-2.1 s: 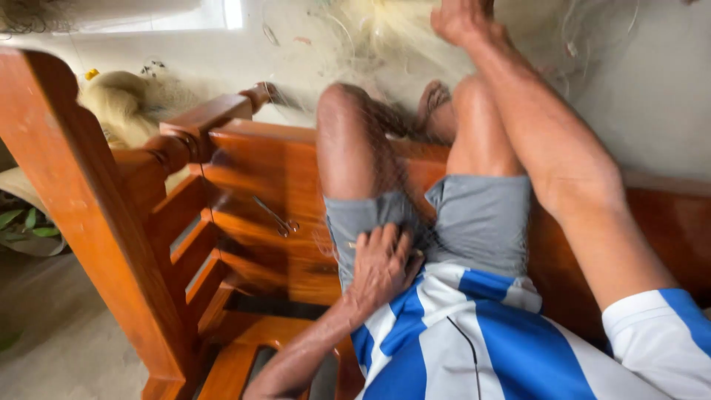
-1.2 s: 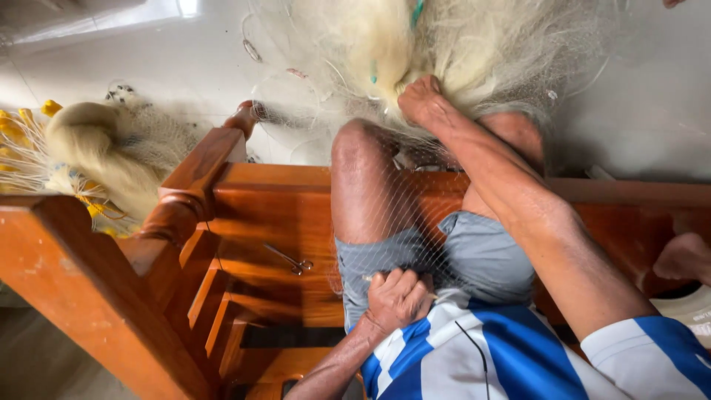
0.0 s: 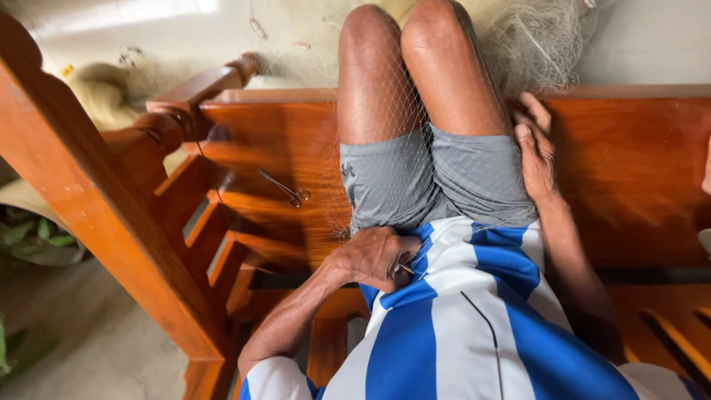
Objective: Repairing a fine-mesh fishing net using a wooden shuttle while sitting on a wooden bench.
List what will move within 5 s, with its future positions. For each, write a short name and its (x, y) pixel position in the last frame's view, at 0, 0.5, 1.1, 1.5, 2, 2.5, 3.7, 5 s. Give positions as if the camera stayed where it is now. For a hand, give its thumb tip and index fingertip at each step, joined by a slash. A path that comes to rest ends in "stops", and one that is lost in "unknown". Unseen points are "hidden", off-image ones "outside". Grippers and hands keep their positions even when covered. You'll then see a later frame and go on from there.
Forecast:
fine-mesh fishing net: (428, 72) (441, 66) (455, 83) (442, 79) (449, 77) (448, 84) (441, 93) (443, 93)
wooden netting shuttle: (402, 266) (396, 249) (400, 277) hidden hidden hidden hidden hidden
left hand: (402, 280)/(396, 267) (399, 262)/(398, 247) (416, 274)/(410, 254) (341, 172)/(335, 160) (314, 188)/(312, 193) (362, 161)/(355, 167) (266, 187)/(266, 166) (352, 155)/(357, 160)
right hand: (523, 127)/(528, 96) (532, 139)/(534, 139) (390, 237)/(368, 223) (387, 247)/(384, 235) (401, 240)/(388, 221) (434, 241)/(420, 234) (417, 203)/(407, 196) (439, 262)/(429, 254)

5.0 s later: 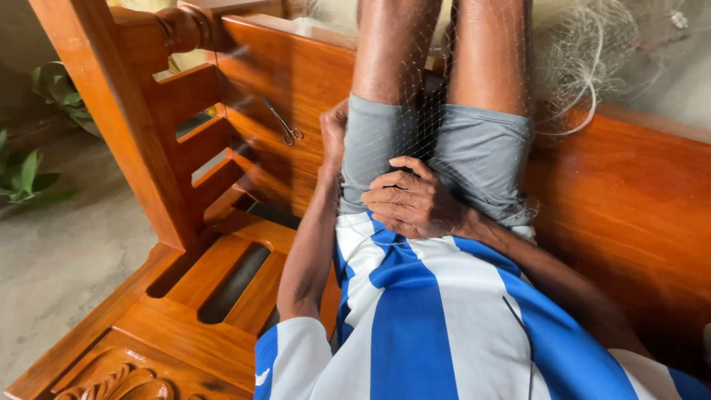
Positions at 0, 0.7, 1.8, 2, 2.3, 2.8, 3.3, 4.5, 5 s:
fine-mesh fishing net: (450, 61) (453, 68) (444, 46) (445, 36) (466, 28) (484, 13) (468, 15) (453, 41) (449, 45)
wooden netting shuttle: hidden hidden hidden hidden hidden hidden (384, 82) (312, 102) (308, 103)
left hand: (358, 108)/(360, 115) (341, 101)/(349, 98) (323, 116)/(327, 116) (321, 118)/(331, 119) (311, 111)/(316, 112) (302, 99)/(318, 87) (380, 73)/(393, 59) (339, 102)/(335, 107) (335, 101)/(330, 108)
right hand: (371, 214)/(367, 205) (378, 191)/(378, 188) (360, 147)/(359, 147) (356, 132)/(357, 134) (393, 89)/(387, 80) (406, 94)/(406, 71) (408, 115)/(396, 120) (404, 117)/(409, 108) (406, 116)/(410, 107)

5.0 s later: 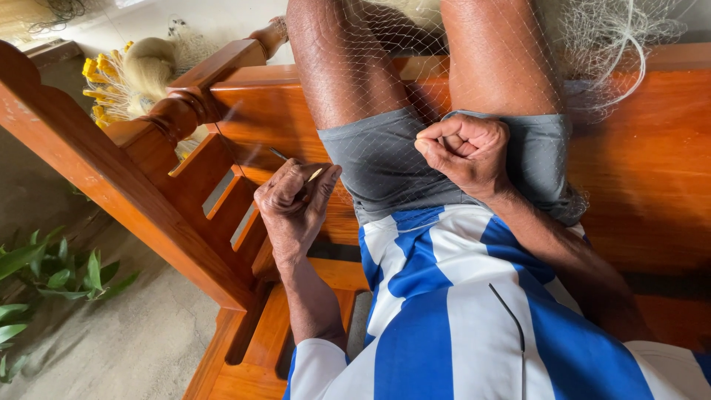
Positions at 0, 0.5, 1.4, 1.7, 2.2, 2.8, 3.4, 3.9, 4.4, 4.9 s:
fine-mesh fishing net: (444, 56) (438, 61) (441, 32) (442, 29) (446, 24) (448, 27) (449, 26) (445, 27) (452, 12) (449, 12)
wooden netting shuttle: (313, 177) (311, 176) (357, 68) (364, 60) (375, 47) (349, 63) (366, 67) (368, 62) (406, 124) (448, 194)
left hand: (340, 166)/(337, 174) (334, 165)/(330, 175) (338, 87)/(350, 74) (348, 81)/(358, 70) (359, 68)/(358, 53) (337, 80)/(340, 69) (350, 86)/(357, 71) (352, 80)/(356, 73) (402, 41)/(403, 23) (450, 224)/(461, 208)
right hand: (417, 143)/(420, 133) (413, 144)/(411, 142) (391, 144)/(390, 148) (391, 144)/(390, 149) (391, 141)/(391, 148) (391, 134)/(392, 141) (392, 135)/(393, 140) (392, 138)/(391, 143) (394, 132)/(393, 126) (393, 110)/(394, 115)

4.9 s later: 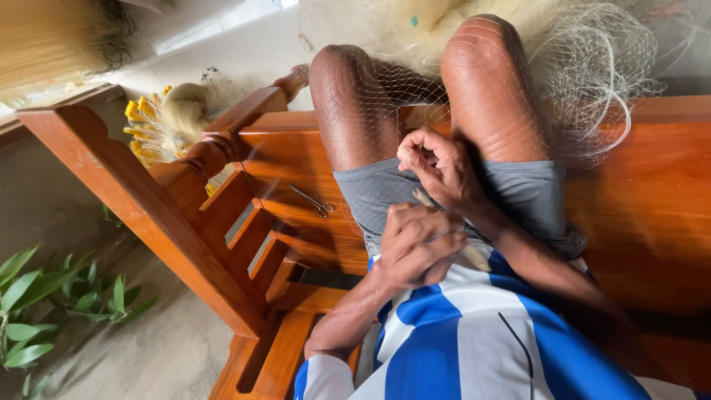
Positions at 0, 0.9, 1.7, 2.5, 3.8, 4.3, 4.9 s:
wooden netting shuttle: (450, 230) (391, 119) (417, 220) (428, 177) (368, 80) (372, 83) (413, 133)
left hand: (451, 257)/(462, 242) (390, 135)/(388, 123) (406, 218)/(422, 220) (430, 177)/(433, 152) (378, 87)/(396, 69) (379, 96)/(398, 80) (411, 129)/(419, 109)
right hand: (402, 153)/(402, 156) (405, 127)/(405, 131) (403, 121)/(403, 131) (403, 117)/(400, 122) (407, 121)/(405, 125) (409, 119)/(407, 123) (409, 122)/(400, 117)

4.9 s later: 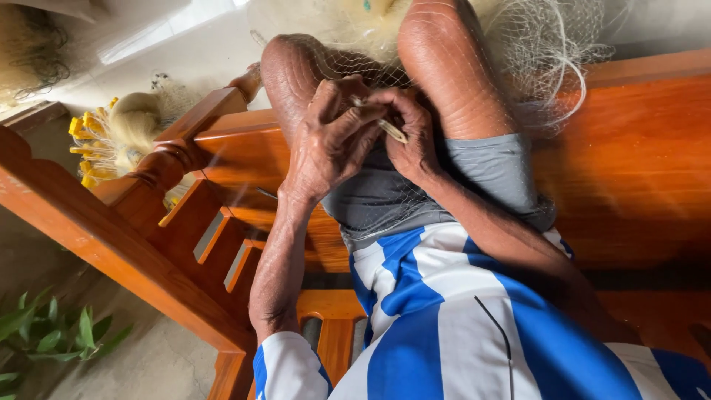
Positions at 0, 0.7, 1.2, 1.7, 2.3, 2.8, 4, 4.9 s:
fine-mesh fishing net: (422, 61) (415, 74) (413, 83) (413, 75) (416, 72) (420, 80) (414, 87) (407, 97)
wooden netting shuttle: (381, 121) (355, 167) (340, 194) (399, 193) (370, 188) (413, 203) (489, 253) (408, 215)
left hand: (378, 117)/(384, 95) (345, 189)/(340, 164) (403, 171)/(400, 131) (395, 184)/(399, 182) (383, 187)/(381, 172) (427, 191)/(431, 176) (486, 268)/(511, 220) (402, 225)/(401, 215)
right hand: (376, 110)/(366, 106) (377, 159)/(376, 153) (418, 219)/(410, 175) (423, 135)/(413, 111) (388, 120)/(379, 112) (383, 142)/(379, 125) (384, 142)/(388, 120) (395, 113)/(384, 106)

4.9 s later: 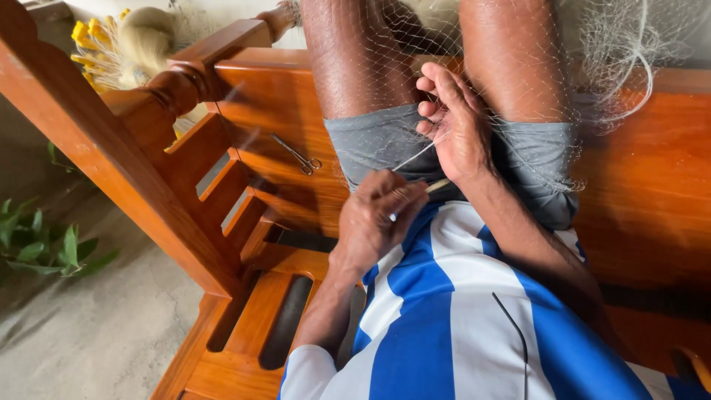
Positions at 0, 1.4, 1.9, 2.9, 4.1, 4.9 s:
fine-mesh fishing net: (455, 61) (471, 53) (466, 54) (473, 63) stops
wooden netting shuttle: (431, 188) (414, 187) stops
small metal scissors: (299, 157) (406, 118) (406, 111) (362, 131) (399, 118) (397, 114)
left hand: (424, 196)/(425, 186) (403, 116)/(418, 105) (379, 117)/(402, 95) (357, 169)/(367, 128) (377, 152)/(403, 119) (380, 149)/(394, 125)
right hand: (440, 76)/(427, 68) (438, 91)/(431, 74) (439, 87)/(423, 83) (434, 82)/(431, 61) (421, 86)/(418, 81) (427, 81)/(422, 84)

